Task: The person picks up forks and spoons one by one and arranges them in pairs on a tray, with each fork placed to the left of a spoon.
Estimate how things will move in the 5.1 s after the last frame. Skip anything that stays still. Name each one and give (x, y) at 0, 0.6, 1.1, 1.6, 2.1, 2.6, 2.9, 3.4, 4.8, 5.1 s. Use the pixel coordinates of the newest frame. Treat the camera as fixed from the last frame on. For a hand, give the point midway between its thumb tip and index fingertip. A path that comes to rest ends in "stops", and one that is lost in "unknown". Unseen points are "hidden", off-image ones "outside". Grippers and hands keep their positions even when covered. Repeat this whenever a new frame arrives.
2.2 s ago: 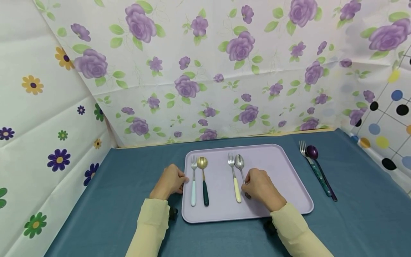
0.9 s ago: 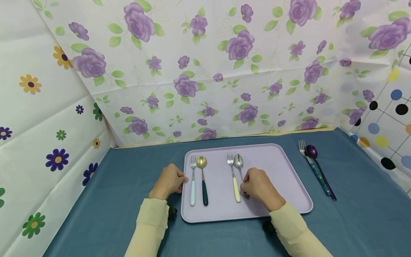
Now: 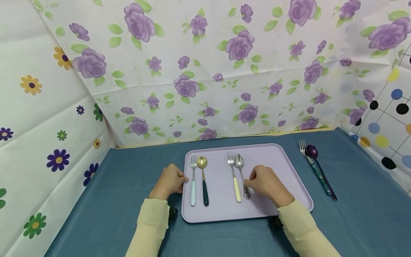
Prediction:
right hand: (245, 181) (252, 180) (259, 178) (267, 175) (281, 172) (295, 174) (303, 176) (310, 177) stops

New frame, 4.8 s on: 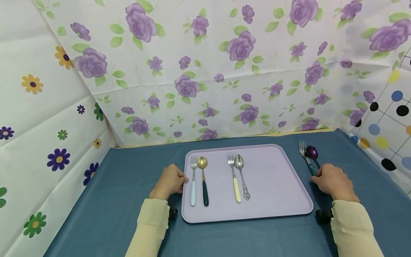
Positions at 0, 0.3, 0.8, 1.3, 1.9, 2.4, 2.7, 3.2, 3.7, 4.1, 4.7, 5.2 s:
green-handled fork: (313, 170) (311, 170) (310, 170) (307, 170) (302, 169) (295, 168) (291, 168) (283, 169) (278, 170) (273, 171) (270, 171) (269, 171)
right hand: (309, 178) (308, 178) (306, 179) (302, 181) (296, 180) (291, 179) (287, 179) (281, 179) (275, 180) (271, 181) (268, 182) (268, 181)

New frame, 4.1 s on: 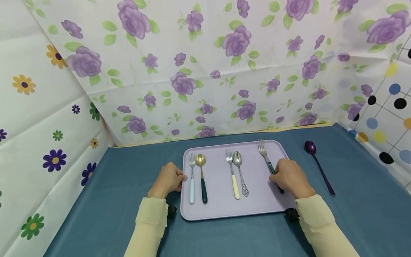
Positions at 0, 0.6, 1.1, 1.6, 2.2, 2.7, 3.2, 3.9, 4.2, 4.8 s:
right hand: (269, 178) (266, 178) (266, 178) (265, 177) (265, 177) (265, 177) (277, 170) (305, 170) (312, 172) (320, 177)

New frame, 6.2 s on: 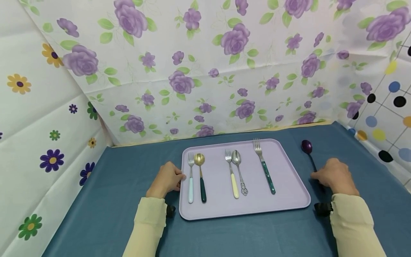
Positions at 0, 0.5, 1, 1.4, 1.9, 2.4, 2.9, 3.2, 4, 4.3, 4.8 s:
long purple spoon: (315, 166) (308, 165) (301, 164) (293, 163) (285, 164) (278, 167) (275, 168) stops
right hand: (311, 175) (305, 173) (296, 174) (290, 175) (283, 176) (276, 178) (273, 179) stops

